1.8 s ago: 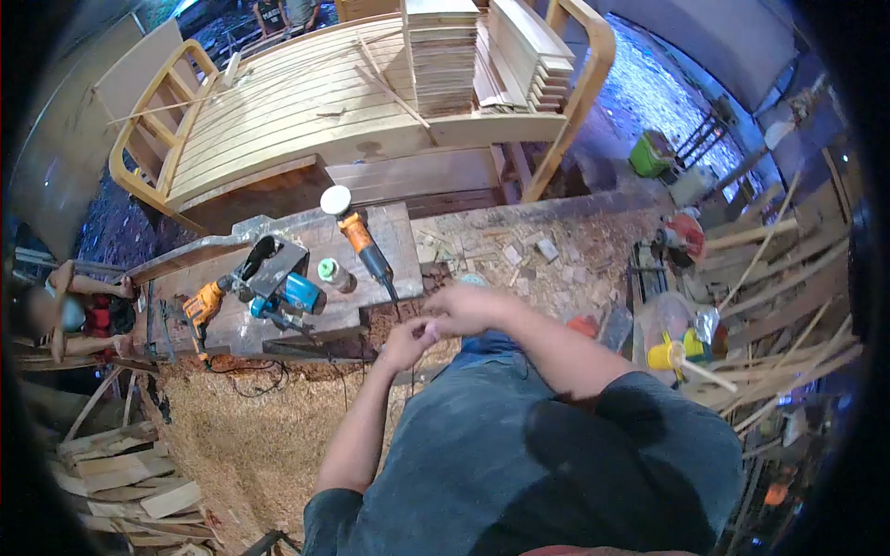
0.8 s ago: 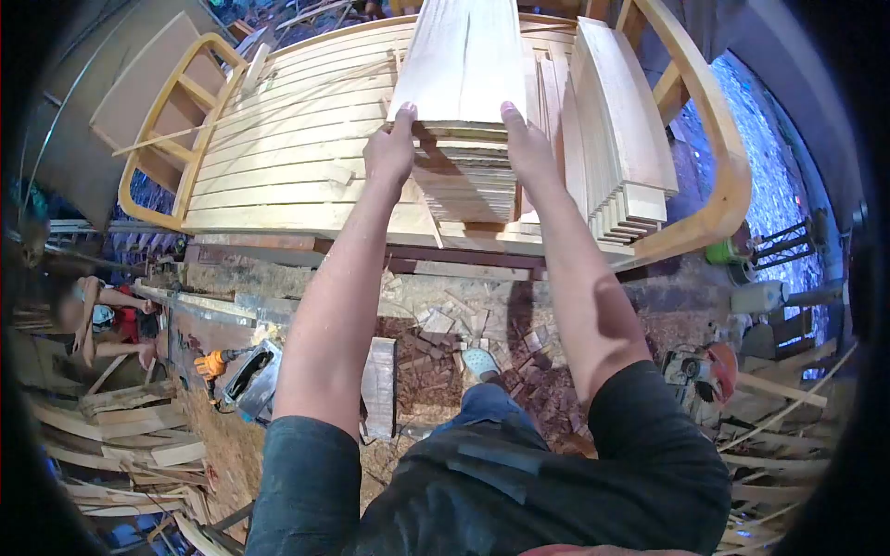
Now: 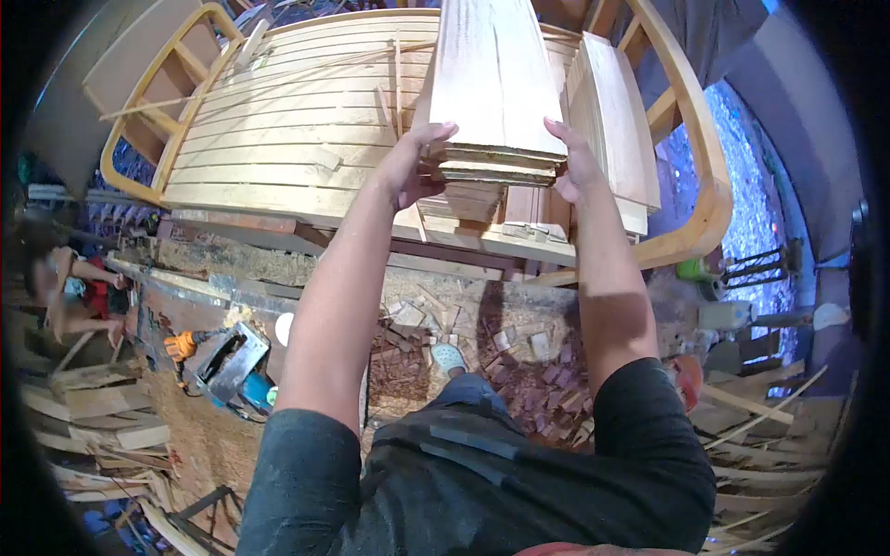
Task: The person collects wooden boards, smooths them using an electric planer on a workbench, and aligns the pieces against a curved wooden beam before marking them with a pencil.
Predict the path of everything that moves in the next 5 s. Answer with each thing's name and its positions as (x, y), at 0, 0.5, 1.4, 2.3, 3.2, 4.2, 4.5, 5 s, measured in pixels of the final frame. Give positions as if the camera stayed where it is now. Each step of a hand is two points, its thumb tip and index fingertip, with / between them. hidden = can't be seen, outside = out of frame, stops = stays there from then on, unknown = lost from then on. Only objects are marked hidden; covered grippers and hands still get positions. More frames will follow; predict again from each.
thick stack of wide wooden boards: (494, 86) (467, 160) (454, 174) (417, 214) (305, 412) (359, 555) outside outside
left hand: (453, 127)/(444, 142) (421, 277)/(404, 231) (423, 268)/(397, 251) (333, 338)/(353, 318) (272, 515)/(269, 480) outside outside outside
right hand: (547, 119)/(531, 126) (540, 213)/(523, 210) (534, 218)/(506, 218) (445, 293)/(460, 250) (368, 383)/(362, 338) outside/(317, 550) outside/(349, 553) outside

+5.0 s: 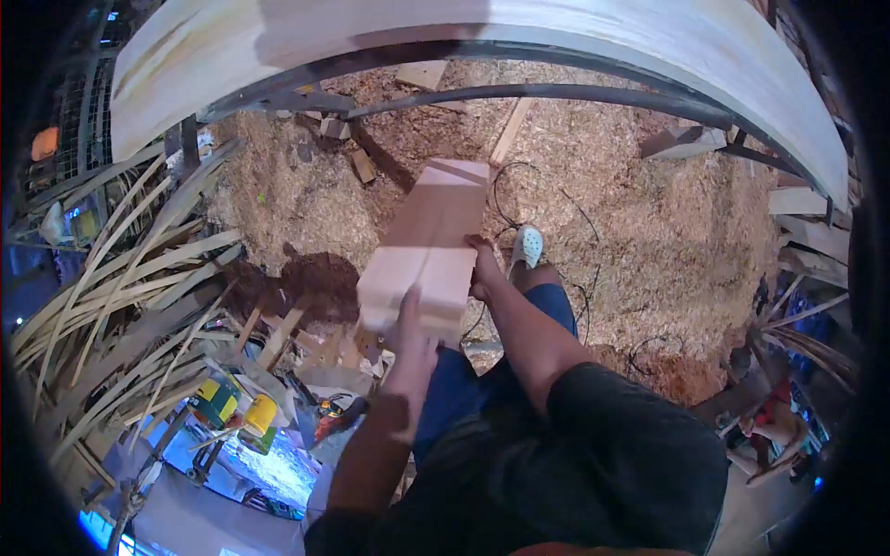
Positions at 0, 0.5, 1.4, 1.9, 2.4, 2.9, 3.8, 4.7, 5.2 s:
thick stack of wide wooden boards: (431, 247) (448, 221) (500, 137) stops
thin stack of wide wooden boards: outside outside outside outside outside outside outside (456, 549) (458, 544)
left hand: (414, 289)/(419, 294) (399, 228)/(407, 230) (497, 161)/(484, 143) (409, 352)/(404, 343) (443, 410)/(438, 403) (486, 435)/(488, 428) outside outside outside
right hand: (464, 235)/(452, 239) (481, 214)/(468, 223) (581, 148)/(569, 158) (581, 308)/(582, 311) (469, 263)/(488, 254) (469, 341)/(462, 330) (425, 551)/(424, 550) outside (434, 547)/(435, 541)

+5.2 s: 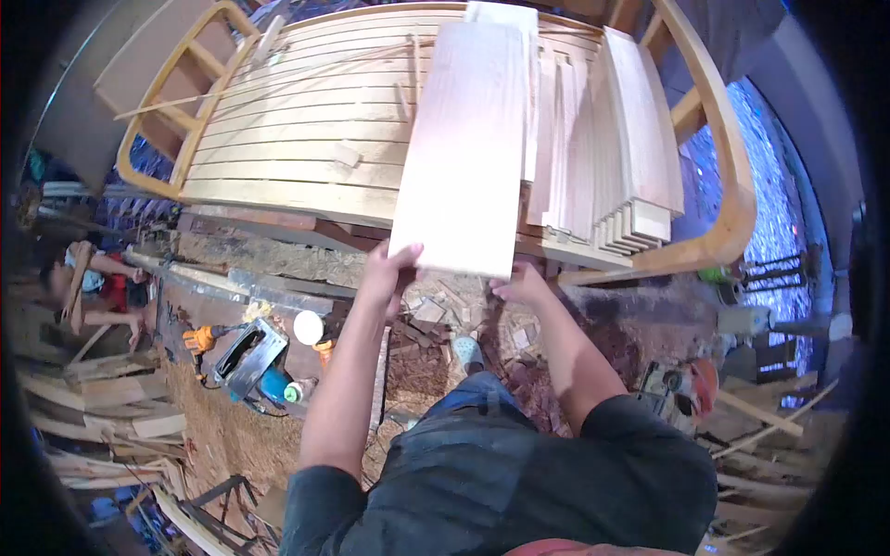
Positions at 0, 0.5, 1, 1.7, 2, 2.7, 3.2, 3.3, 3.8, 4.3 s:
thin stack of wide wooden boards: (463, 153) (301, 403) (246, 555) outside outside outside outside outside outside hidden
left hand: (416, 246)/(417, 240) (287, 507)/(255, 487) outside outside outside outside outside outside (328, 542)/(332, 540) (317, 502)/(321, 501)
right hand: (494, 267)/(492, 270) (380, 239)/(353, 227) (190, 511)/(192, 487) (294, 511)/(297, 507) (264, 461)/(262, 456) (243, 525)/(243, 521) (258, 531)/(259, 526) (260, 533)/(260, 528) (278, 512)/(281, 508) (428, 496)/(437, 498)

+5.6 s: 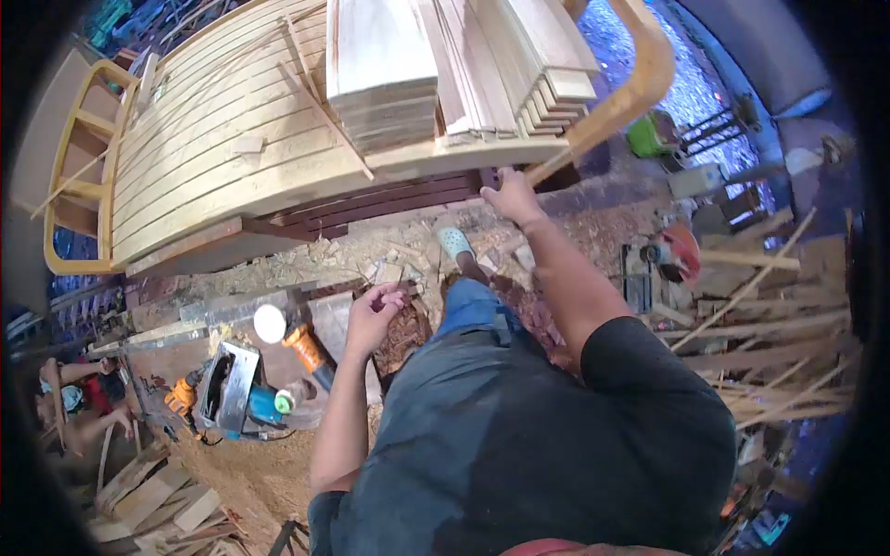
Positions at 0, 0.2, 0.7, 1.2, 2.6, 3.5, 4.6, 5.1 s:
bundle of narrow wooden slats: (470, 67) (470, 67) (469, 51) (461, 51) (366, 26) (368, 33) (368, 63) (372, 57)
left hand: (397, 304)/(396, 286) (432, 230)/(425, 222) (442, 200)/(434, 195) (415, 242)/(405, 236) (394, 43)/(387, 40) (389, 58)/(385, 58) (414, 88)/(399, 90) (416, 96)/(390, 96)
right hand: (485, 190)/(500, 178) (482, 127)/(513, 116) (471, 117)/(511, 105) (470, 116)/(493, 110) (479, 50)/(479, 68) (448, 103)/(479, 90) (447, 89)/(436, 87) (453, 107)/(481, 95)

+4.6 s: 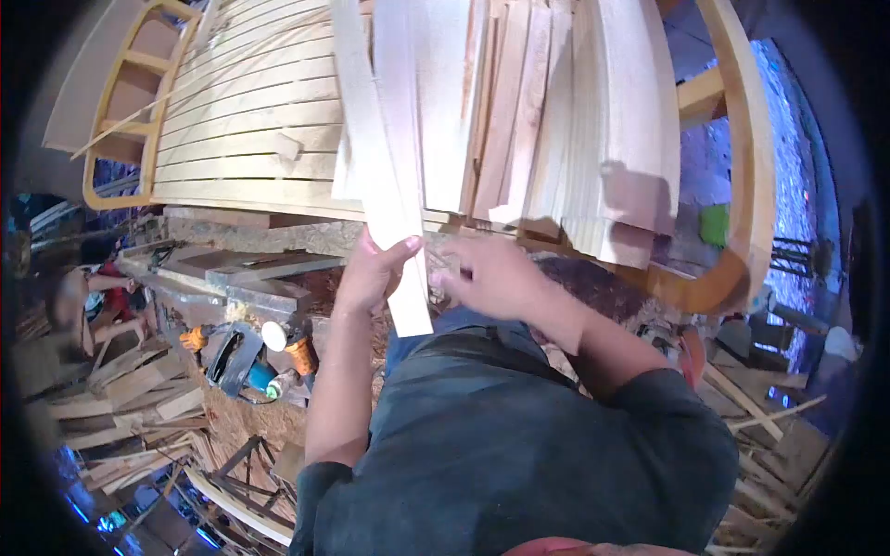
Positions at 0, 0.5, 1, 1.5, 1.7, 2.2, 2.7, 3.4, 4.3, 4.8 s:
bundle of narrow wooden slats: (382, 167) (389, 159) (389, 145) (402, 149) (383, 155) (404, 133) (415, 150) (423, 123) (422, 148) (424, 162)
left hand: (415, 240)/(407, 220) (415, 251)/(396, 223) (410, 245)/(404, 230) (370, 221)/(412, 215) (391, 235)/(420, 232) (389, 272)/(365, 217) (417, 274)/(391, 213) (421, 261)/(397, 200) (417, 228)/(404, 197) (417, 241)/(408, 208)
right hand: (441, 275)/(439, 250) (494, 195)/(535, 185) (533, 180)/(543, 167) (418, 269)/(453, 230) (411, 287)/(425, 253) (504, 208)/(509, 205) (503, 207)/(522, 198) (477, 186)/(508, 168) (425, 304)/(424, 257) (413, 282)/(416, 254)

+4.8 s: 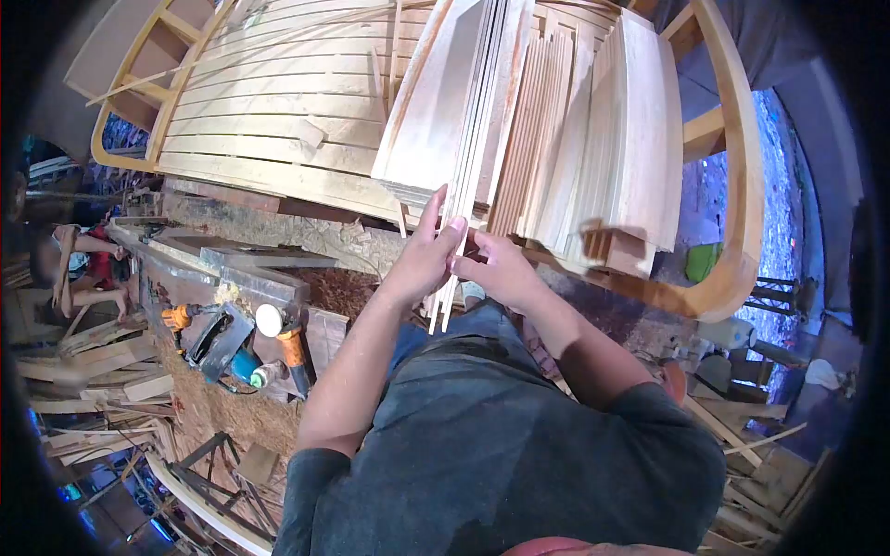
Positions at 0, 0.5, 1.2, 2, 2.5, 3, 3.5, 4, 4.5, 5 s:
bundle of narrow wooden slats: (473, 153) (471, 161) (470, 155) (469, 160) (471, 147) (475, 135) (480, 135) (427, 221) (346, 297) (279, 489)
left hand: (459, 222)/(447, 194) (484, 246)/(449, 190) (474, 246)/(443, 188) (470, 247)/(445, 189) (477, 246)/(441, 191) (480, 237)/(446, 192) (486, 260)/(456, 186) (401, 393)/(374, 311) (378, 453)/(338, 392) (359, 523)/(342, 496)
right hand: (449, 262)/(449, 239) (473, 288)/(474, 264) (547, 218)/(563, 209) (539, 204)/(551, 198) (545, 189)/(560, 186) (528, 214)/(544, 207) (496, 210)/(480, 213) (419, 222)/(404, 221) (326, 357)/(317, 319) (295, 519)/(285, 489)

